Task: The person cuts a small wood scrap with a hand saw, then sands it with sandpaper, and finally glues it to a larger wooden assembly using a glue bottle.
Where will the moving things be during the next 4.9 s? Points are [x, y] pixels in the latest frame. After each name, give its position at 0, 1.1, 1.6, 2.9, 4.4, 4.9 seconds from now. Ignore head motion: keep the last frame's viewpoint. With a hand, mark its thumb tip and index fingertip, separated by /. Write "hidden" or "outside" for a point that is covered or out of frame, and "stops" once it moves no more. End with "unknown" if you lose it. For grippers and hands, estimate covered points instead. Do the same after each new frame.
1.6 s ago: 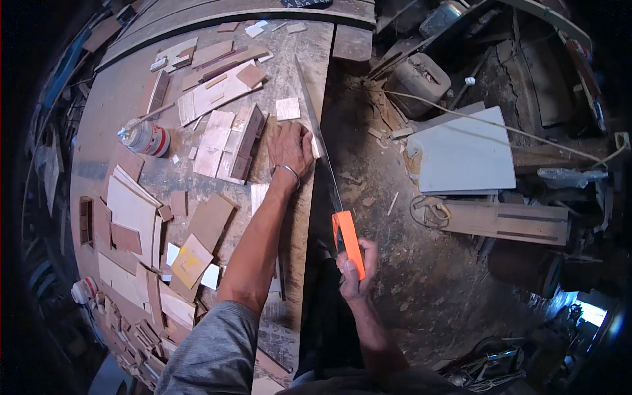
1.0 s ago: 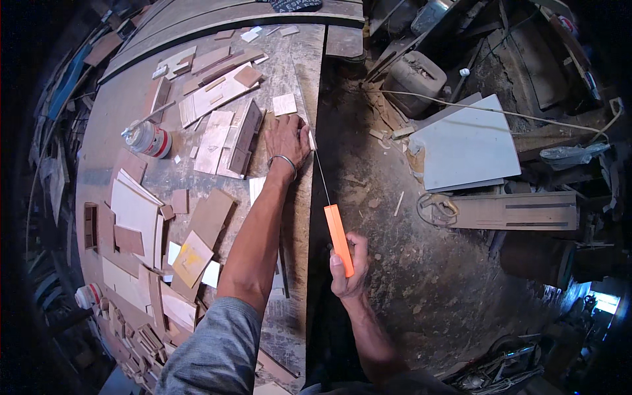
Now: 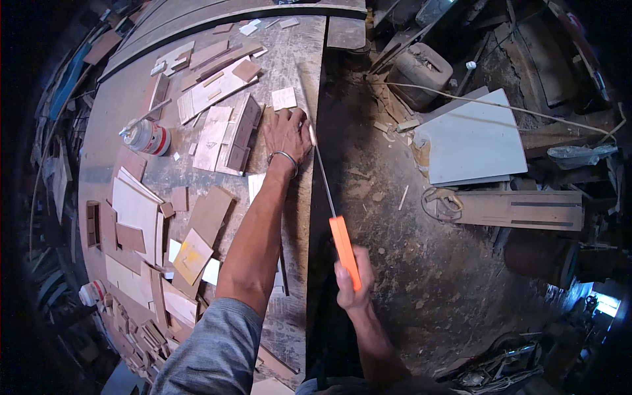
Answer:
hand saw with orange handle: [328, 193] [326, 169] [329, 158] [322, 152] [353, 225] [343, 203]
right hand: [340, 260]/[343, 248] [343, 243]/[345, 239] [341, 235]/[341, 221] [341, 232]/[340, 233] [377, 306]/[372, 297] [363, 279]/[361, 278]

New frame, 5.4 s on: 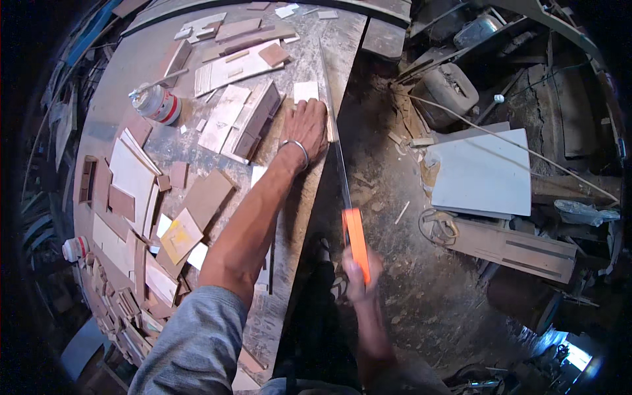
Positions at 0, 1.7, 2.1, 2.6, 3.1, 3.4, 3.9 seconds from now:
hand saw with orange handle: [343, 180] [340, 145] [341, 185] [340, 186] [343, 167] [344, 184] [346, 180]
right hand: [348, 274]/[345, 270] [347, 243]/[344, 243] [350, 248]/[346, 247] [350, 255]/[345, 257] [349, 245]/[345, 246] [352, 257]/[347, 254] [354, 264]/[352, 267]

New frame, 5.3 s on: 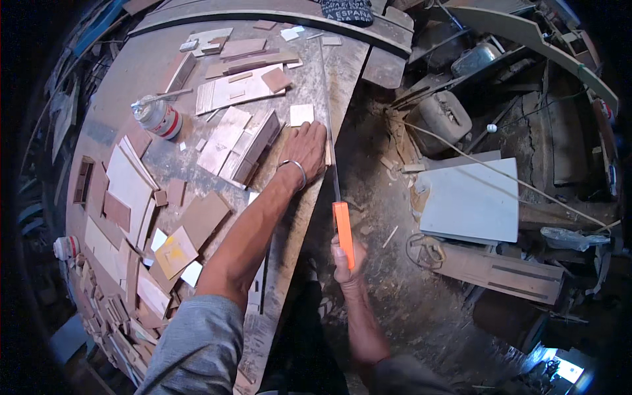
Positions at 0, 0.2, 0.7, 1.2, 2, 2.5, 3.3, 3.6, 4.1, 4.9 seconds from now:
hand saw with orange handle: [335, 176] [338, 213] [337, 182] [398, 189] [331, 41] [302, 39] stops
small plywood scrap: [329, 153] [325, 149] [327, 151] [320, 154] [295, 159] [256, 123] [269, 118] stops
left hand: [317, 145]/[317, 137] [316, 142]/[316, 133] [316, 144]/[315, 136] [312, 141]/[313, 128] [288, 152]/[286, 138] [251, 121]/[245, 109] [287, 140]/[245, 118] [288, 140]/[248, 118] [286, 142]/[254, 115] [291, 138]/[263, 119]
right hand: [334, 259]/[337, 265] [339, 276]/[340, 279] [339, 262]/[337, 259] [418, 295]/[399, 287] [339, 77]/[352, 71] [298, 82]/[288, 75] [274, 117]/[268, 108] [273, 119]/[271, 111] [269, 109]/[265, 112] [280, 119]/[272, 112]

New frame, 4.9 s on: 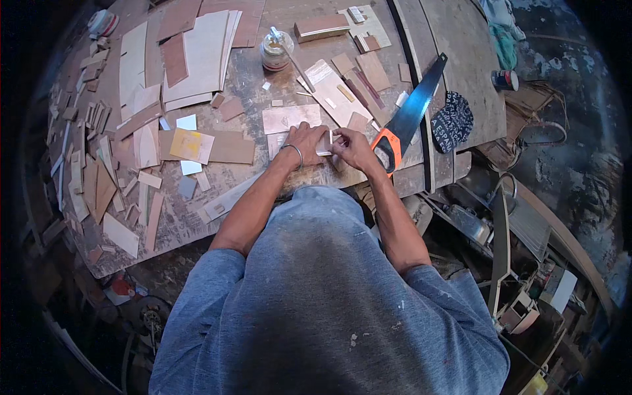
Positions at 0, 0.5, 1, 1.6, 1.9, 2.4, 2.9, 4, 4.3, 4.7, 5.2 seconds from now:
small plywood scrap: [331, 140] [328, 141] [331, 141] [332, 138] [332, 136] [333, 145] [348, 147] [362, 138] [361, 131] [362, 125] [360, 135]
miniature wooden cabinet assembly: [297, 145] [297, 145] [297, 145] [297, 145] [299, 145] [308, 169] [298, 172] [284, 147] [298, 129] [323, 114] [328, 123]
left hand: [324, 163]/[326, 132] [324, 162]/[324, 133] [305, 161]/[305, 126] [296, 161]/[293, 161] [305, 143]/[294, 148] [305, 156]/[297, 161] [297, 148]/[286, 136] [226, 146]/[285, 97] [243, 124]/[296, 84] [267, 113]/[301, 74] [281, 119]/[314, 82]
right hand: [332, 148]/[334, 134] [334, 151]/[328, 128] [334, 150]/[327, 132] [336, 144]/[321, 129] [337, 136]/[324, 131] [340, 155]/[330, 149] [356, 159]/[337, 148] [367, 159]/[346, 143] [369, 150]/[352, 135] [367, 147]/[350, 135] [364, 154]/[350, 144]

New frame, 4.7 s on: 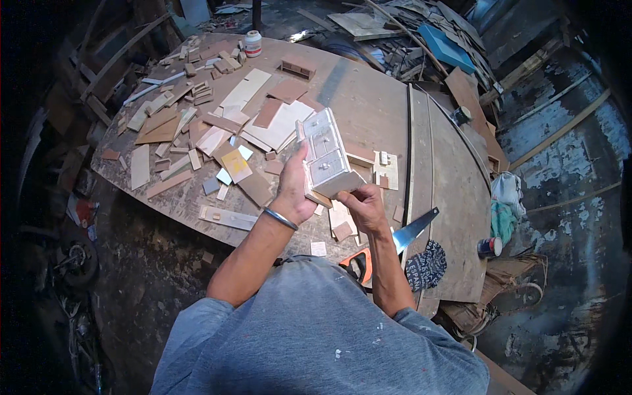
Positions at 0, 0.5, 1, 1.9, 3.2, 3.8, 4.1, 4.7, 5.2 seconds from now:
small plywood scrap: [342, 184] [338, 194] [327, 196] [323, 201] [322, 206] [321, 207] [320, 207] [319, 211] [336, 211]
miniature wooden cabinet assembly: [325, 153] [325, 163] [311, 173] [307, 181] [307, 186] [308, 186] [306, 187] [305, 201] [301, 208]
left hand: [304, 142]/[327, 140] [306, 153]/[330, 151] [294, 164]/[317, 162] [293, 172]/[318, 169] [292, 178]/[316, 174] [291, 178]/[315, 176] [290, 180]/[315, 178] [292, 195]/[316, 192] [284, 199]/[309, 195]
right hand: [339, 197]/[333, 188] [335, 206]/[330, 198] [329, 210]/[324, 203] [331, 212]/[324, 211] [328, 217]/[325, 215] [328, 218]/[324, 218] [327, 216]/[324, 220] [329, 216]/[323, 198] [344, 212]/[334, 204]

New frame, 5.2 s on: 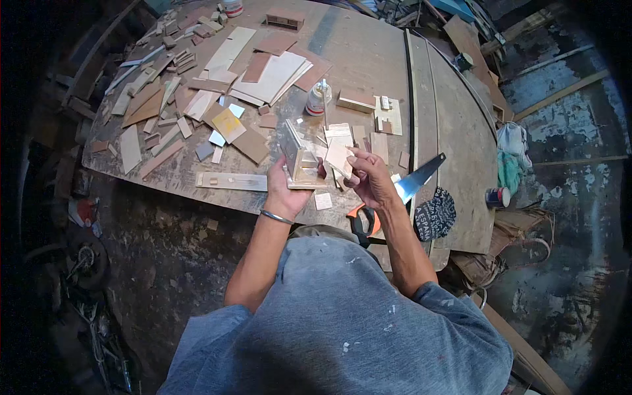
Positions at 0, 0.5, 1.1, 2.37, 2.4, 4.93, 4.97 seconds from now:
small plywood scrap: [340, 159] [363, 182] [345, 193] [418, 222] [413, 222] [259, 184] [262, 180]
miniature wooden cabinet assembly: [301, 158] [296, 178] [297, 190] [300, 181] stops
dark red sandpaper block: [361, 141] [361, 141] [361, 141] [382, 155] [367, 156] [246, 166] [245, 166]
left hand: [283, 151]/[309, 145] [282, 173]/[305, 170] [301, 193]/[293, 179] [355, 188]/[364, 161] [344, 196]/[351, 170] [252, 186]/[266, 166] [252, 186]/[265, 165]
right hand: [349, 158]/[337, 151] [368, 184]/[359, 175] [351, 194]/[349, 190] [416, 221]/[416, 216] [410, 223]/[411, 216] [267, 170]/[270, 172] [267, 170]/[270, 172]

